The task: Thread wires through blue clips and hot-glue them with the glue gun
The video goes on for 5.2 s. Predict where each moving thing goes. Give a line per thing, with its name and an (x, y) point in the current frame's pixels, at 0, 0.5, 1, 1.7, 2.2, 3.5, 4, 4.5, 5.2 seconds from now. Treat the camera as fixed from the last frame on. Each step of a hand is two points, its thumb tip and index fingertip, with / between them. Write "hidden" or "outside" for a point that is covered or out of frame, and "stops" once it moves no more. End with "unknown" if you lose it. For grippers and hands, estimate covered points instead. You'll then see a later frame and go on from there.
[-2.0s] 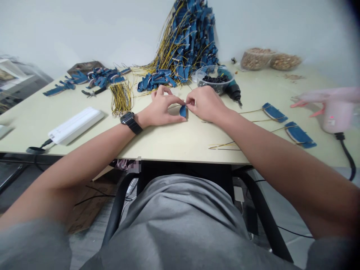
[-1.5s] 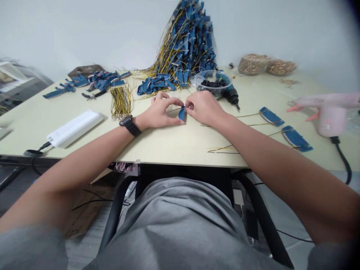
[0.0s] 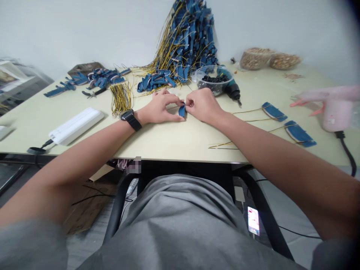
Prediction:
left hand: (187, 124)/(180, 111) (188, 124)/(184, 105) (184, 122)/(183, 106) (185, 122)/(185, 108) (190, 121)/(184, 103) (181, 112)/(184, 108) (181, 111)/(184, 109) (189, 108)/(180, 99) (178, 120)/(183, 104)
right hand: (189, 106)/(185, 110) (189, 105)/(185, 109) (191, 105)/(186, 109) (191, 105)/(185, 109) (189, 106)/(186, 109) (190, 106)/(186, 110) (190, 106)/(185, 111) (190, 106)/(185, 110) (187, 102)/(187, 101)

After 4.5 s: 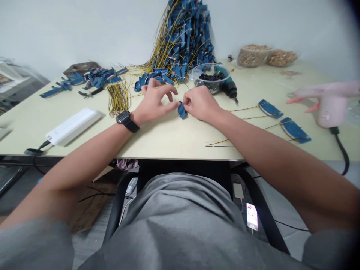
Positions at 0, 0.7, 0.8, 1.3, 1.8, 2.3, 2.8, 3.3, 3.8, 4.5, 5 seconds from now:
blue plastic clip: (182, 110) (176, 106) (176, 107) (178, 110) (183, 109) stops
yellow and black wire pair: hidden hidden hidden hidden hidden hidden hidden (128, 101) (166, 94) (140, 99) (148, 118)
left hand: (186, 106)/(177, 98) (175, 118)/(180, 103) (174, 119)/(181, 104) (177, 121)/(182, 107) (173, 107)/(170, 87) (132, 104)/(131, 105) (129, 108)/(120, 106) (144, 85)/(135, 88) (164, 89)/(157, 97) (177, 90)/(161, 97) (171, 105)/(167, 110)
right hand: (187, 105)/(182, 108) (184, 101)/(184, 100) (183, 102)/(184, 100) (182, 104)/(185, 101) (185, 99)/(187, 97) (179, 99)/(186, 97) (181, 100)/(186, 98) (180, 99)/(182, 99) (166, 101)/(172, 104) (171, 88)/(184, 95) (183, 104)/(184, 103)

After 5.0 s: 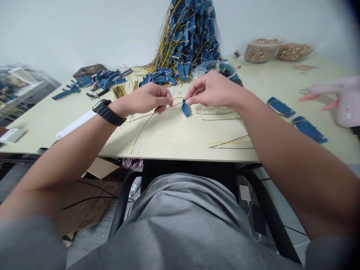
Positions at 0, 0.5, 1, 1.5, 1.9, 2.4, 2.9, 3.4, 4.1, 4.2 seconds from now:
yellow and black wire pair: (151, 118) (160, 132) (156, 131) (160, 133) stops
left hand: (174, 105)/(170, 110) (180, 109)/(175, 114) (176, 111)/(174, 113) (192, 119)/(186, 98) (188, 118)/(185, 109) (188, 116)/(184, 112) (186, 111)/(184, 111) stops
right hand: (186, 104)/(188, 102) (187, 107)/(187, 107) (179, 109)/(186, 107) (189, 109)/(192, 109) (190, 114)/(193, 111) (187, 117)/(193, 114) (187, 117)/(193, 115) (191, 114)/(191, 116) (191, 112)/(188, 117) (190, 113)/(188, 117)

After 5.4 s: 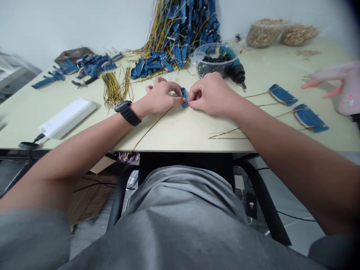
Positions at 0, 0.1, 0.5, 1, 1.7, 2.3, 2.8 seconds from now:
blue plastic clip: (184, 97) (184, 98) (183, 98) (181, 98) (185, 100) (185, 97) (178, 92)
yellow and black wire pair: hidden hidden hidden hidden hidden (149, 113) (165, 131)
yellow and black wire pair: (154, 125) (154, 125) (152, 127) (147, 125) (148, 128) (178, 143) (187, 142)
left hand: (183, 104)/(181, 100) (183, 104)/(181, 100) (188, 114)/(185, 91) (181, 113)/(184, 92) (187, 117)/(187, 90) (171, 86)/(173, 90) (165, 76)/(178, 94)
right hand: (192, 103)/(189, 109) (191, 103)/(188, 109) (191, 104)/(189, 110) (191, 102)/(190, 104) (189, 91)/(194, 104) (186, 95)/(189, 100) (175, 91)/(181, 96)

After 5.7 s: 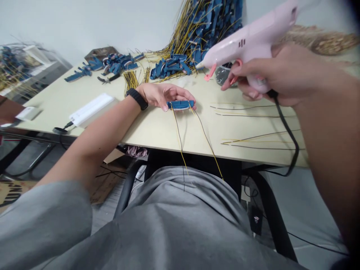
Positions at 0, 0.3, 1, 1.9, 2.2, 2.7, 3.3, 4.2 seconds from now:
pink hot glue gun: (253, 46) (247, 61) (232, 76) (226, 82) (227, 81) (230, 80) stops
left hand: (168, 111)/(189, 104) (170, 107)/(188, 104) (161, 114)/(188, 105) (164, 114)/(187, 108) (165, 112)/(188, 108) (163, 113)/(187, 106) (164, 114)/(187, 107) (166, 113)/(187, 108)
right hand: (229, 78)/(232, 80) (228, 86)/(226, 91) (215, 101)/(220, 103) (212, 107)/(217, 105) (211, 106)/(219, 104) (215, 104)/(222, 102) (217, 104)/(224, 106) (217, 105)/(225, 105)

